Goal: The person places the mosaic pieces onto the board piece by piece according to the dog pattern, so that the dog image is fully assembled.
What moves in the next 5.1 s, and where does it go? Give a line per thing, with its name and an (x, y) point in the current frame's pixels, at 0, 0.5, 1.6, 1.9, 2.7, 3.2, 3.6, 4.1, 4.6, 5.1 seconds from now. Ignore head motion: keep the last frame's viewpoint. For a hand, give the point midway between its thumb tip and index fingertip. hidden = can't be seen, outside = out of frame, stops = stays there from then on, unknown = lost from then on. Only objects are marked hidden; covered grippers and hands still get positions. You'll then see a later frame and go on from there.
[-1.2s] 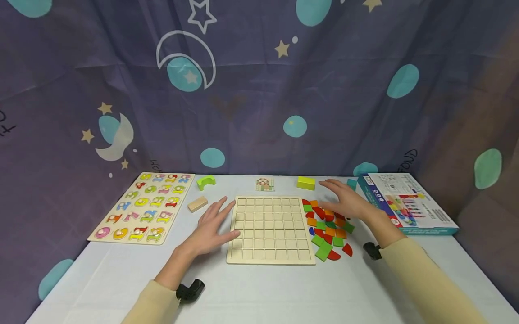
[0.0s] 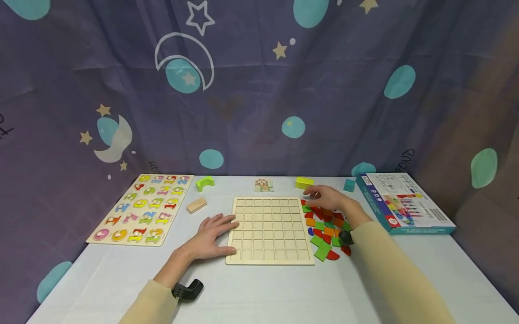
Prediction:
red quarter-circle mosaic piece: (304, 202) (304, 202) (305, 203) (307, 199) (295, 196) (277, 199) (260, 199) (249, 202) stops
right hand: (312, 200) (310, 203) (310, 203) (311, 199) (301, 196) (283, 199) (266, 199) (255, 200) (254, 203) (273, 191)

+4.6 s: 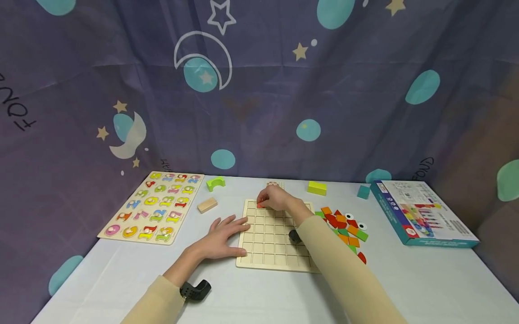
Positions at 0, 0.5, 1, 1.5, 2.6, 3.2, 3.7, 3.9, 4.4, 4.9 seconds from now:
orange square mosaic piece: hidden hidden hidden (327, 208) (270, 204) stops
red quarter-circle mosaic piece: hidden hidden (327, 213) hidden hidden hidden (330, 215) (329, 215) (329, 212) (291, 204)
right hand: (265, 205) (285, 194) (316, 201) (331, 212) (277, 202) (311, 196) (331, 218) (334, 220) (333, 214) (297, 201)

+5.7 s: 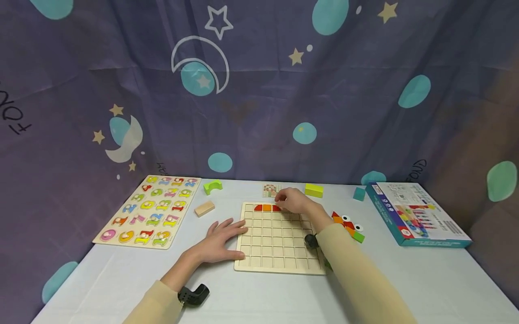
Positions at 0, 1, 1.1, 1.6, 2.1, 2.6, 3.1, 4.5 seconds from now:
red quarter-circle mosaic piece: (319, 224) (319, 224) (319, 224) (319, 224) (319, 224) (319, 222) (322, 223) (261, 213)
right hand: (283, 204) (287, 210) (285, 210) (294, 207) (317, 221) (324, 227) (328, 229) (268, 212)

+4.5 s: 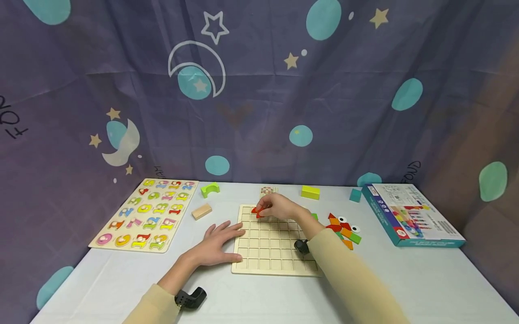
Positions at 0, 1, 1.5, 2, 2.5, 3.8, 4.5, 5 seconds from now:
red quarter-circle mosaic piece: (259, 215) (245, 218) stops
green square mosaic piece: (315, 216) (315, 216) (315, 216) (315, 216) hidden (314, 216) (270, 215) (245, 223)
right hand: (265, 214) (251, 218) (255, 216) (254, 219) (284, 212) (319, 219) (276, 213) (253, 220)

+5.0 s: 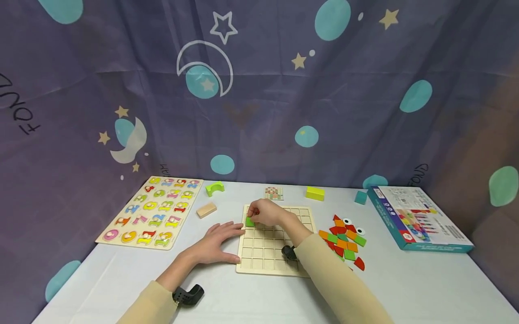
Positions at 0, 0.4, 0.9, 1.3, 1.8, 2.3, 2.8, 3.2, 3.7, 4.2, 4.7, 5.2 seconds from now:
red quarter-circle mosaic piece: (336, 230) (336, 230) (336, 230) (336, 230) (336, 230) (335, 230) (336, 228) (320, 223) (282, 224) (255, 231) (250, 232) (248, 232)
right hand: (257, 220) (256, 223) (268, 217) (298, 215) (327, 222) (340, 231) (340, 233) (326, 223) (290, 223) (262, 230) (259, 233) (258, 234)

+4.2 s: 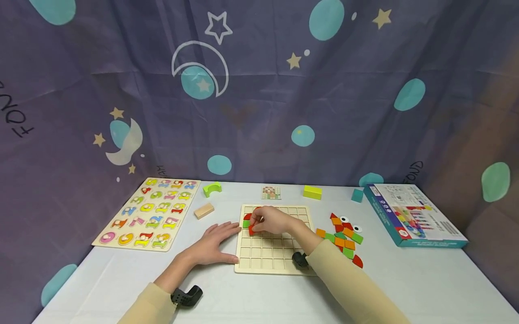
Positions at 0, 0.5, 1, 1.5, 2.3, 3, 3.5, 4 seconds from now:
right hand: (260, 229) (257, 233) (256, 233) (255, 235) (280, 225) (339, 219) (348, 219) (350, 220)

